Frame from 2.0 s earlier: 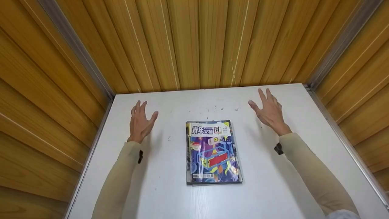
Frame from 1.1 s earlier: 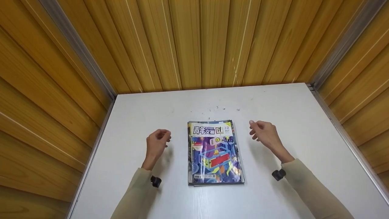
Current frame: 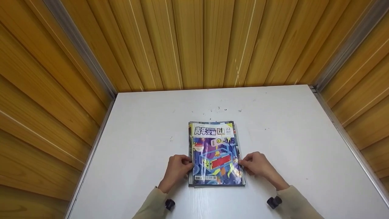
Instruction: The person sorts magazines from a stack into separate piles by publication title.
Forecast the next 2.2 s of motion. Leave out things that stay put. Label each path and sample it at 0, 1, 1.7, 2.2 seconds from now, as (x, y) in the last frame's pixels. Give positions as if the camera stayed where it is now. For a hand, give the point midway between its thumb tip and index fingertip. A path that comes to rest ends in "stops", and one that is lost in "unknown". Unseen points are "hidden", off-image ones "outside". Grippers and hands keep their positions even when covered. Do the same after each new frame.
left hand: (196, 165) (203, 170) (206, 173) (207, 178)

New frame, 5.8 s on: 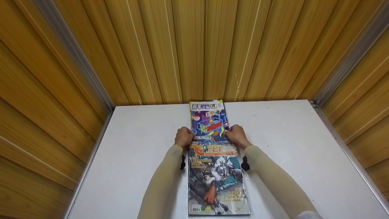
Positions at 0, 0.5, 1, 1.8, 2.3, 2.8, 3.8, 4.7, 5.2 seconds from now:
left hand: (196, 136) (196, 138) (188, 142) (188, 156) (190, 168) (193, 183) (194, 195) (199, 199) (205, 198)
right hand: (230, 135) (230, 136) (238, 140) (243, 162) (243, 175) (245, 187) (245, 197) (247, 196) (249, 194)

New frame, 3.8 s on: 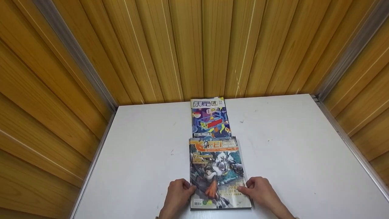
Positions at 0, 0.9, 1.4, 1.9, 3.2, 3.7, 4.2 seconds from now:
dark comic magazine with orange title: (218, 172) (220, 172) (223, 170) (230, 162) (245, 145) (250, 134) (255, 126)
left hand: (196, 190) (201, 193) (206, 193) (213, 185) (228, 164) (234, 153) (239, 143)
right hand: (246, 191) (248, 191) (250, 188) (257, 180) (271, 161) (275, 151) (280, 140)

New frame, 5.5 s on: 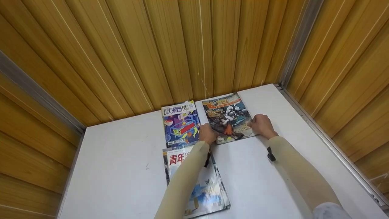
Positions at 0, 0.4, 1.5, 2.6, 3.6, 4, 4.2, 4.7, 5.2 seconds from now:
left hand: (218, 134) (218, 133) (191, 170) (178, 203) (183, 206) (185, 205) (185, 205) (187, 205) (193, 205)
right hand: (254, 126) (256, 125) (229, 167) (223, 189) (225, 192) (226, 191) (226, 191) stops

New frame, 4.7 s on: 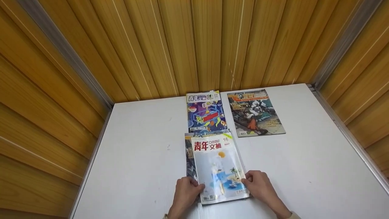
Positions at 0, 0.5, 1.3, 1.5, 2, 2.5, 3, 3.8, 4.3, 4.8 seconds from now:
white magazine with red title: (219, 167) (222, 167) (215, 160) (209, 154) (191, 145) (175, 134) (165, 126) (162, 122) stops
left hand: (205, 189) (210, 190) (203, 181) (197, 177) (180, 167) (166, 154) (156, 142) (150, 136) (146, 131) (163, 137)
right hand: (246, 183) (248, 182) (241, 174) (235, 169) (217, 156) (201, 144) (189, 134) (183, 130) (182, 127) (195, 134)

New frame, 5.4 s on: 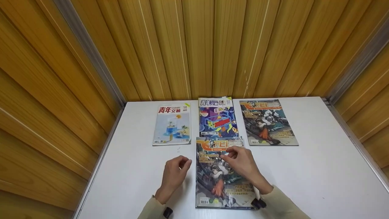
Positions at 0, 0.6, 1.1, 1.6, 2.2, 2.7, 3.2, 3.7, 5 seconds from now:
dark comic magazine with orange title: (224, 172) (224, 172) (224, 172) (224, 172) (224, 172) (225, 172) (227, 172) (233, 169) (261, 143)
left hand: (194, 163) (204, 179) (207, 183) (203, 183) (204, 185) (205, 187) (206, 187) (214, 186) (242, 155)
right hand: (226, 156) (242, 173) (250, 183) (251, 188) (252, 189) (252, 189) (253, 188) (258, 184) (288, 159)

